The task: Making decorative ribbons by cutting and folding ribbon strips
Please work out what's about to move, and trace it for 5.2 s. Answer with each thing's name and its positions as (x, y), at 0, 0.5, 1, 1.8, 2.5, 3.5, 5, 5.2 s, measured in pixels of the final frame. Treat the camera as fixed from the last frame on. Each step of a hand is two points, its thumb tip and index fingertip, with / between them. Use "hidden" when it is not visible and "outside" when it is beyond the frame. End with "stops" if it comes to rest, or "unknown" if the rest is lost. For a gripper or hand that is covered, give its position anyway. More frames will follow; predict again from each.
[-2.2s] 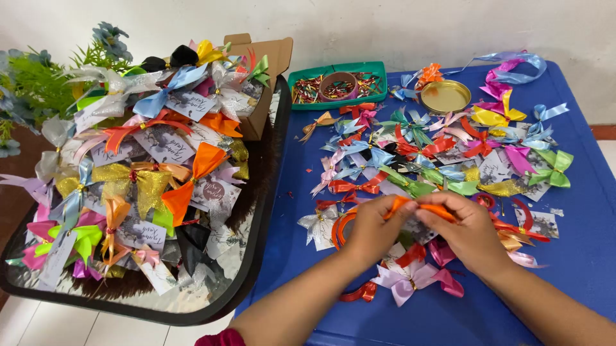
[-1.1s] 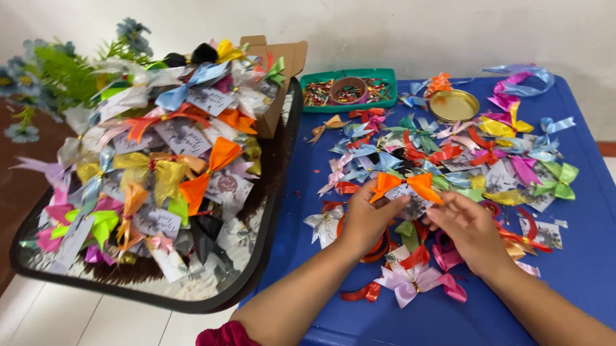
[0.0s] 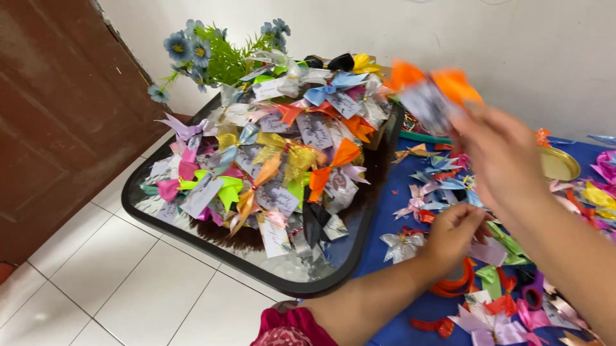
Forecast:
orange bow with paper tag: (430, 93) (336, 48) (345, 65) stops
roll of orange ribbon: (452, 278) (452, 278) (452, 278) (452, 278) (485, 265) (514, 286) (504, 272) (504, 272)
left hand: (482, 210)/(490, 218) (499, 213)/(502, 223) (493, 213)/(501, 223) (511, 219)/(519, 223) (495, 263)/(485, 249) (527, 271)/(516, 269) (498, 253)/(512, 250) (490, 250)/(500, 239)
right hand: (454, 120)/(454, 114) (355, 52)/(357, 59) (364, 49)/(382, 67) outside/(471, 313) (569, 271)/(562, 256) (521, 290)/(522, 267) outside outside

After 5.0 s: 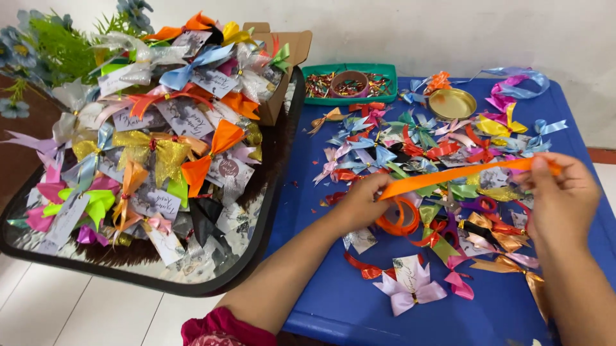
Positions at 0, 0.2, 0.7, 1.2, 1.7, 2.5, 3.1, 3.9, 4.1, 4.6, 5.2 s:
orange ribbon strip: (462, 173) (466, 165) (480, 174) (500, 180) (456, 163) (457, 152) (453, 151) (455, 155) (455, 183) (434, 175) (435, 155)
purple-handled scissors: (452, 219) (452, 219) (452, 219) (452, 219) (452, 219) (463, 218) (494, 198) (455, 206) (525, 175) (506, 171) (482, 217)
left hand: (389, 200)/(399, 195) (383, 199)/(388, 187) (383, 198)/(394, 190) (399, 195)/(398, 199) (386, 183)/(384, 189) (384, 177)/(384, 185) (382, 175)/(383, 181) (389, 179)/(389, 186) (398, 197)/(395, 203) (388, 216)/(394, 214) (384, 188)/(391, 185)
right hand: (538, 154)/(541, 155) (558, 153)/(561, 153) (591, 147)/(598, 144) outside (449, 230)/(463, 203) (469, 229)/(468, 204) (512, 214)/(487, 188) (462, 200)/(436, 198) (502, 173)/(516, 163) (502, 191)/(515, 162) (493, 235)/(483, 198)

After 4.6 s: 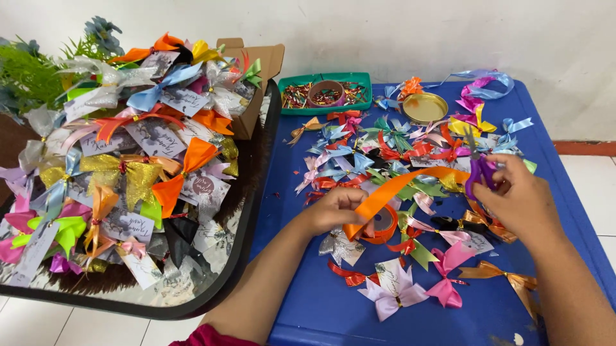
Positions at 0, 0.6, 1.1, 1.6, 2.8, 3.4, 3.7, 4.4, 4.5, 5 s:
roll of orange ribbon: (380, 223) (380, 223) (380, 218) (394, 207) stops
orange ribbon strip: (409, 178) (411, 158) (435, 205) (430, 244) (411, 197) (407, 200) (405, 197) (404, 202) (405, 203) (399, 202)
purple-handled scissors: (478, 170) (459, 216) (476, 201) stops
left hand: (367, 221)/(374, 219) (364, 193)/(370, 189) (362, 227)/(362, 233) (375, 213)/(393, 218) (412, 220)/(415, 219) (405, 217)/(396, 200) (401, 210)/(397, 212) (402, 213)/(394, 219) (404, 211)/(396, 219) (395, 201)/(394, 216)
right hand: (477, 189)/(487, 160) (471, 233)/(460, 197) (452, 193)/(442, 184) (455, 199)/(442, 206) (423, 213)/(417, 210) (415, 222)/(412, 226) (412, 222)/(411, 218) (415, 217)/(413, 211) (416, 216)/(416, 210) (409, 219)/(410, 208)

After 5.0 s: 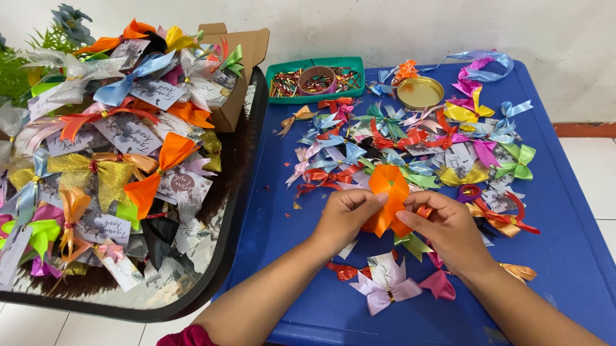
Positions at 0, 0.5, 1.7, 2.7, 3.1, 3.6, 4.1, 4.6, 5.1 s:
orange ribbon strip: (388, 197) (395, 196) (404, 215) (395, 221) (397, 222) (395, 218) (386, 205) (381, 192) (381, 191)
left hand: (384, 195)/(383, 211) (395, 208)/(392, 218) (393, 219)/(384, 232) (391, 213)/(401, 217) (386, 221)/(402, 223) (391, 210)/(394, 212) (389, 199)/(390, 202) (375, 182)/(378, 184) (368, 180)/(370, 182)
right hand: (398, 214)/(400, 202) (402, 212)/(406, 200) (421, 206)/(413, 202) (400, 223)/(402, 206) (402, 228)/(402, 222) (401, 219)/(397, 216) (402, 221)/(401, 189) (406, 215)/(405, 183) (409, 212)/(409, 183)

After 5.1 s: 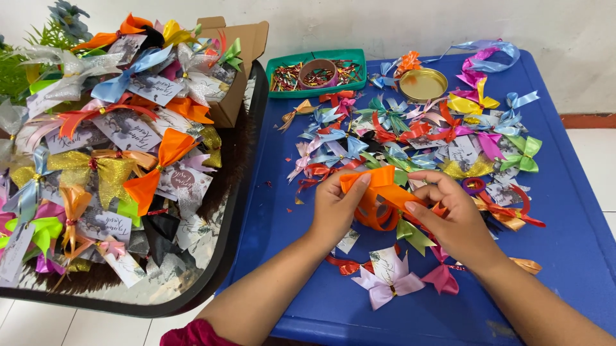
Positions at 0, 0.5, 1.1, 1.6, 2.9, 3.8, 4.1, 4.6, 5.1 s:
orange ribbon strip: (381, 185) (391, 170) (394, 177) (402, 181) (379, 175) (380, 179) (380, 177) (378, 185) (389, 190)
purple-handled scissors: (472, 187) (472, 187) (472, 187) (472, 187) (452, 214) (475, 199) (446, 236) (439, 232) (434, 234)
left hand: (368, 174)/(370, 176) (366, 192)/(366, 191) (409, 221)/(408, 218) (397, 215)/(397, 224) (367, 187)/(362, 200) (370, 190)/(366, 205) (369, 188)/(367, 202) (375, 194)/(372, 207) (382, 198)/(380, 209)
right hand: (410, 206)/(410, 176) (421, 200)/(430, 167) (414, 220)/(437, 172) (407, 220)/(432, 176) (477, 209)/(466, 207) (486, 210)/(461, 185) (449, 254)/(423, 220) (437, 248)/(418, 224) (432, 249)/(411, 225)

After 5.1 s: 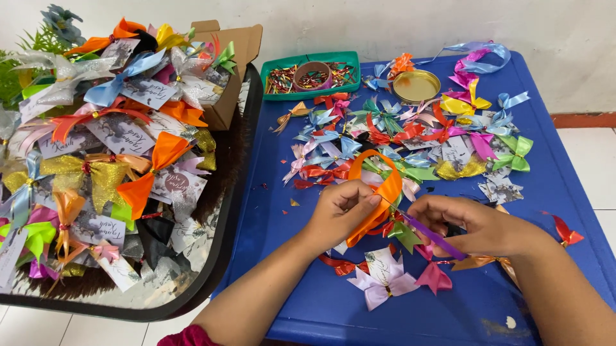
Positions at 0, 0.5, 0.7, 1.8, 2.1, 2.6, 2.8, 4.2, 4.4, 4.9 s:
orange ribbon strip: (383, 189) (383, 189) (383, 190) (385, 196) (384, 204) (381, 206) (378, 206) (354, 175) (351, 171) (380, 190)
purple-handled scissors: (427, 233) (425, 231) (425, 232) (425, 241) (427, 238) (417, 241) (414, 243) (458, 167) (470, 182) (459, 189)
left hand: (376, 198)/(374, 208) (376, 200)/(374, 210) (378, 199)/(376, 209) (387, 223)/(391, 200) (383, 221)/(381, 214) (376, 223)/(374, 219) (377, 231)/(370, 226) (346, 164)/(351, 165) (342, 161)/(348, 158) (370, 179)/(373, 171)
right hand: (426, 248)/(405, 224) (421, 245)/(404, 223) (420, 247)/(403, 226) (435, 261)/(404, 237) (439, 261)/(404, 236) (434, 260)/(399, 240) (433, 263)/(397, 240) (463, 186)/(471, 154) (476, 195)/(482, 174) (389, 222)/(388, 179)

